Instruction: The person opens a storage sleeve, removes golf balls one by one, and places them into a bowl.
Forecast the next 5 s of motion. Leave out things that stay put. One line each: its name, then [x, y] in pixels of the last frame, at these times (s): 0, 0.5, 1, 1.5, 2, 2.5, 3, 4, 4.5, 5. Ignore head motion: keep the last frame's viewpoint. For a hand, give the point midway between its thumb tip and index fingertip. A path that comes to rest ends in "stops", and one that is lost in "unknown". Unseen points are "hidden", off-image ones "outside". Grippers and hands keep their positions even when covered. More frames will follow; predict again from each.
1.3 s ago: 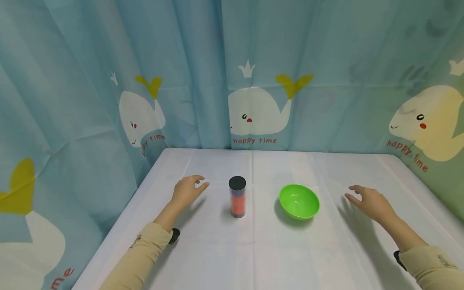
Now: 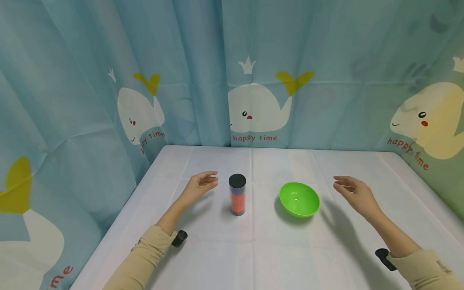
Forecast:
black round cap: [237, 180] [237, 180] [237, 180] [237, 180] [237, 180] [237, 180] [237, 181] [246, 179] [252, 179] [256, 182]
blue golf ball: [237, 190] [237, 190] [237, 190] [237, 190] [237, 190] [238, 190] [238, 191] [245, 188] [247, 186] [249, 187]
left hand: [217, 178] [221, 181] [226, 183] [230, 186] [234, 190] [238, 191] [240, 193] [245, 190] [248, 188] [250, 189]
right hand: [335, 182] [324, 182] [315, 182] [305, 182] [294, 186] [283, 187] [277, 184] [270, 182] [264, 181] [262, 181]

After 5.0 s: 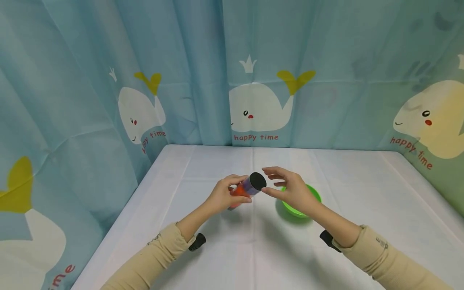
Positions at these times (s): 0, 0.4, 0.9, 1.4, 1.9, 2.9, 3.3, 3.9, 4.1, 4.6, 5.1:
black round cap: [257, 181] [261, 183] [264, 186] [266, 188] [265, 189] [264, 190] [264, 187] [263, 185] [264, 185] [265, 186] [266, 192]
left hand: [251, 189] [254, 191] [255, 194] [257, 197] [255, 197] [254, 198] [255, 199] [251, 196] [250, 195] stops
right hand: [263, 181] [260, 185] [260, 187] [260, 191] [260, 193] [261, 192] [260, 190] [261, 187] [263, 188] [266, 188] [265, 195]

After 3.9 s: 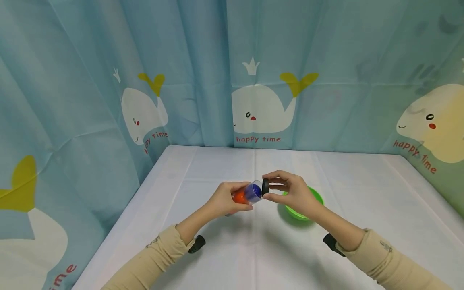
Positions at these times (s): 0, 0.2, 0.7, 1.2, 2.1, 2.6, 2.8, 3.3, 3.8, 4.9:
black round cap: [265, 187] [266, 186] [268, 188] [268, 194] [270, 206] [267, 219] [267, 221] [267, 230] [267, 235] [267, 236]
left hand: [254, 198] [252, 197] [250, 196] [250, 197] [245, 196] stops
right hand: [264, 189] [266, 190] [269, 189] [267, 197] [268, 210] [266, 221] [266, 224] [265, 232] [266, 236] [267, 238]

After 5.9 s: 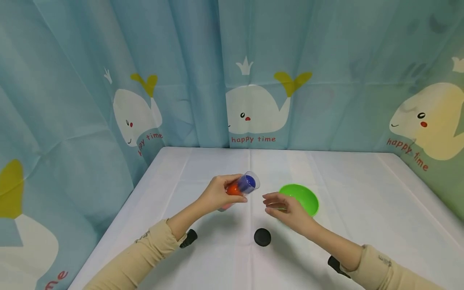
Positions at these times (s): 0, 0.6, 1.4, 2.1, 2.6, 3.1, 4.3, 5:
clear plastic golf ball tube: [237, 188] [238, 184] [242, 180] [244, 179] [243, 177] [243, 175] [241, 176] [244, 182]
blue golf ball: [246, 184] [249, 180] [255, 177] [258, 180] [257, 180] [259, 179] [269, 180] [275, 183]
left hand: [246, 188] [248, 183] [254, 180] [257, 184] [256, 182] [256, 181] [252, 180] [255, 184]
right hand: [264, 205] [268, 183] [270, 172] [270, 176] [270, 177] [268, 179] [268, 178] [274, 181]

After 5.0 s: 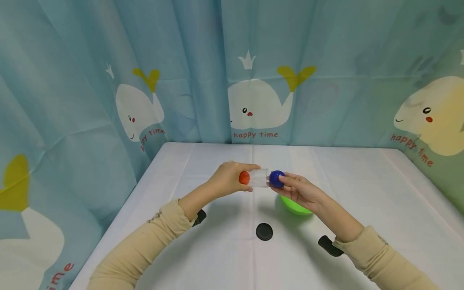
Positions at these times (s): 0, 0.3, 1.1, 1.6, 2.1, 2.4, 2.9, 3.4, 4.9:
clear plastic golf ball tube: [246, 177] [246, 178] [243, 178] [240, 177] [239, 179] [236, 180] [233, 183] [229, 186] [229, 187]
blue golf ball: [277, 179] [279, 179] [283, 179] [287, 178] [290, 178] [291, 177] [294, 181] [296, 184] [295, 195]
left hand: [257, 180] [257, 179] [252, 179] [248, 177] [248, 179] [244, 180] [240, 183] [236, 185] [236, 187]
right hand: [276, 177] [277, 176] [280, 177] [286, 175] [289, 175] [291, 174] [291, 178] [294, 184] [292, 198]

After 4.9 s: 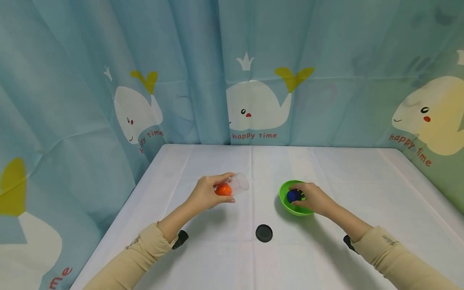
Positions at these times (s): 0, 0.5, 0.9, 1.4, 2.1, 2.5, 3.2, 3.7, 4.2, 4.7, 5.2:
clear plastic golf ball tube: [228, 188] [228, 189] [228, 189] [230, 189] [234, 189] [238, 188] [245, 185] stops
left hand: [235, 188] [235, 188] [235, 189] [237, 188] [241, 188] [245, 189] [254, 186] stops
right hand: [291, 199] [292, 203] [291, 204] [291, 201] [281, 185] [278, 181] [273, 180] [273, 183] stops

